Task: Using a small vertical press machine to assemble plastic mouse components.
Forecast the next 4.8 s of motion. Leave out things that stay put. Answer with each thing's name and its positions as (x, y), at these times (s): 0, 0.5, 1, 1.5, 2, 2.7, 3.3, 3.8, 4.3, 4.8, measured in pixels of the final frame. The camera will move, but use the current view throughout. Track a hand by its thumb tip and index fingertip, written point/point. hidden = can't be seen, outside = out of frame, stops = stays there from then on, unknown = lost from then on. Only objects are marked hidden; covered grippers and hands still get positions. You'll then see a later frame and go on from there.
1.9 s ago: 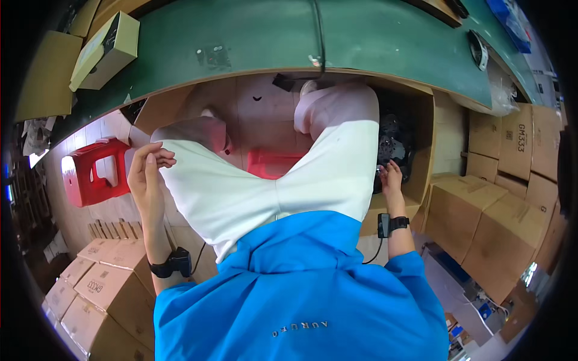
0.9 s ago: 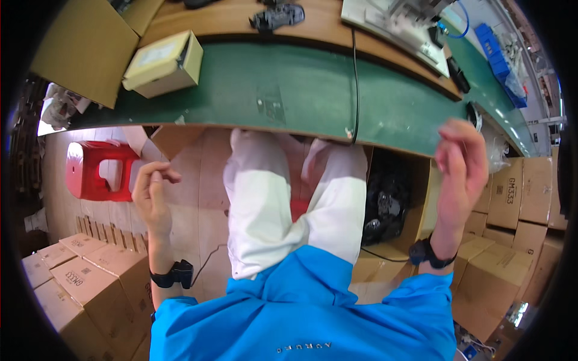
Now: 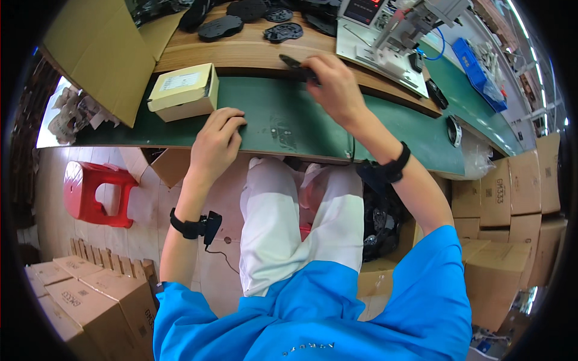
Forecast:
black plastic mouse base plate: (299, 68) (402, 64) (400, 61) (402, 62) (397, 61) stops
black plastic mouse base plate: (284, 32) (284, 32) (284, 32) (284, 32) (284, 32) (284, 32) (284, 32) (284, 32) (294, 47) (299, 61)
right hand: (313, 83)/(306, 69) (411, 79)/(405, 64) (408, 74)/(403, 59) (412, 73)/(405, 58) (404, 73)/(399, 58) (400, 75)/(395, 63) (396, 78)/(395, 66) (392, 74)/(389, 66) (394, 82)/(391, 71) (396, 81)/(393, 72)

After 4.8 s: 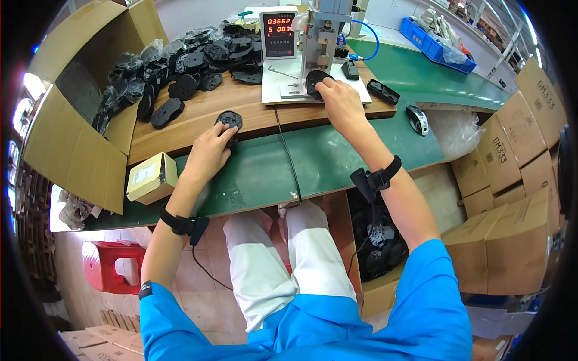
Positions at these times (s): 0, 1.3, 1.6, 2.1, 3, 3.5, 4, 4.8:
black plastic mouse base plate: (317, 84) (387, 251) (386, 252) hidden hidden hidden hidden hidden
black plastic mouse base plate: (228, 125) (317, 81) (321, 82) (321, 84) (318, 84) (321, 86) (352, 143) (388, 231)
black plastic mouse base plate: hidden hidden hidden hidden (229, 70) (222, 83) (227, 121) (296, 89)
left hand: (224, 150)/(235, 127) (310, 95)/(325, 86) (314, 97)/(323, 89) (307, 101)/(323, 75) (243, 68)/(216, 68) (219, 81)/(211, 73) (217, 143)/(229, 123) (284, 106)/(304, 87)
right hand: (331, 101)/(324, 93) (389, 257)/(388, 248) (391, 259)/(393, 249) (357, 162)/(359, 139) (323, 104)/(318, 91) (324, 100)/(320, 92) (323, 85)/(319, 85) (386, 235)/(388, 226)

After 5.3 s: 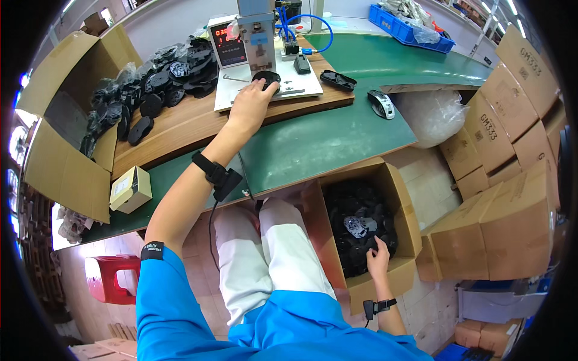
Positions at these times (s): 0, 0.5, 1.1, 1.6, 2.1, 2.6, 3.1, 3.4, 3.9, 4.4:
black plastic mouse base plate: (266, 82) (266, 83) (267, 86) (262, 86) (262, 86) (263, 86) (295, 212) (350, 257) (369, 245) (374, 236)
black plastic mouse base plate: (140, 130) (140, 130) (140, 130) (142, 125) (191, 142) (186, 145) (226, 109) (256, 84) (265, 82) (260, 83)
left hand: (261, 98)/(274, 84) (262, 99)/(268, 77) (191, 101)/(182, 81) (150, 132)/(137, 113) (198, 150)/(195, 132) (200, 162)/(200, 145) (228, 130)/(234, 111) (256, 98)/(264, 85) (263, 98)/(273, 85) (260, 100)/(270, 84)
right hand: (371, 250)/(376, 237) (295, 139)/(292, 114) (279, 96)/(273, 89) (275, 92)/(271, 92) (277, 92)/(272, 91) (277, 93)/(271, 91) (308, 221)/(300, 207) (350, 261)/(351, 253) (365, 244)/(366, 239) (376, 242)/(379, 235)

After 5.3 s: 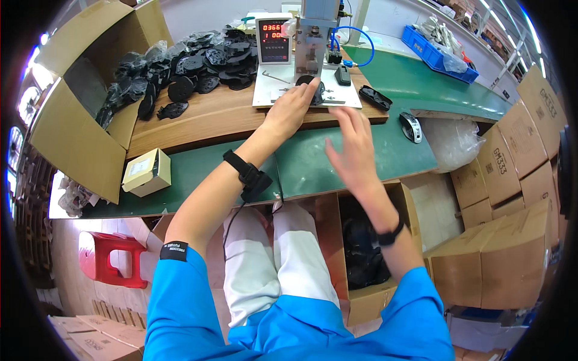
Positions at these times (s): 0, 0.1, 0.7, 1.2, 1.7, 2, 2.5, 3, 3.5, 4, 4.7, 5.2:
black plastic mouse base plate: (172, 110) (172, 110) (172, 110) (180, 109) (185, 109) (185, 107) (187, 108) (190, 106) (191, 107) (191, 109) (194, 108) (196, 110)
left hand: (301, 104)/(314, 79) (304, 103)/(314, 76) (223, 103)/(214, 80) (195, 116)/(186, 108) (194, 115)/(191, 107) (192, 114)/(187, 103) (193, 116)/(188, 107) (194, 113)/(190, 104) (195, 111)/(191, 103) (195, 114)/(191, 106) (195, 115)/(192, 109) (200, 115)/(196, 110)
right hand: (333, 141)/(333, 118) (326, 119)/(324, 96) (319, 106)/(314, 94) stops

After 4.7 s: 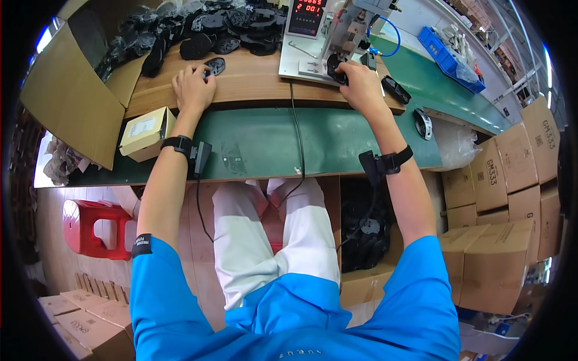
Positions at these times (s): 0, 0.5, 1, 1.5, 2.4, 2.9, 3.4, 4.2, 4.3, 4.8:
black plastic mouse base plate: (338, 69) (336, 68) (340, 68) (334, 67) (365, 236) (369, 238) hidden hidden hidden hidden
black plastic mouse base plate: (211, 68) (215, 70) (217, 70) (236, 92) (349, 67) (350, 67) (349, 69) (343, 68) stops
left hand: (208, 75)/(206, 69) (214, 76)/(210, 70) (218, 75)/(212, 69) (228, 111)/(230, 90) (326, 79)/(341, 70) (325, 80)/(342, 71) (325, 79)/(347, 60) (235, 70)/(222, 52) (239, 73)/(229, 59) unknown
right hand: (346, 85)/(340, 74) (345, 84)/(339, 73) (347, 84)/(342, 71) (344, 81)/(337, 71) (367, 245)/(369, 233) (369, 243)/(373, 233) (364, 130)/(370, 108) (346, 83)/(338, 74) (345, 82)/(337, 74) (344, 81)/(339, 69)

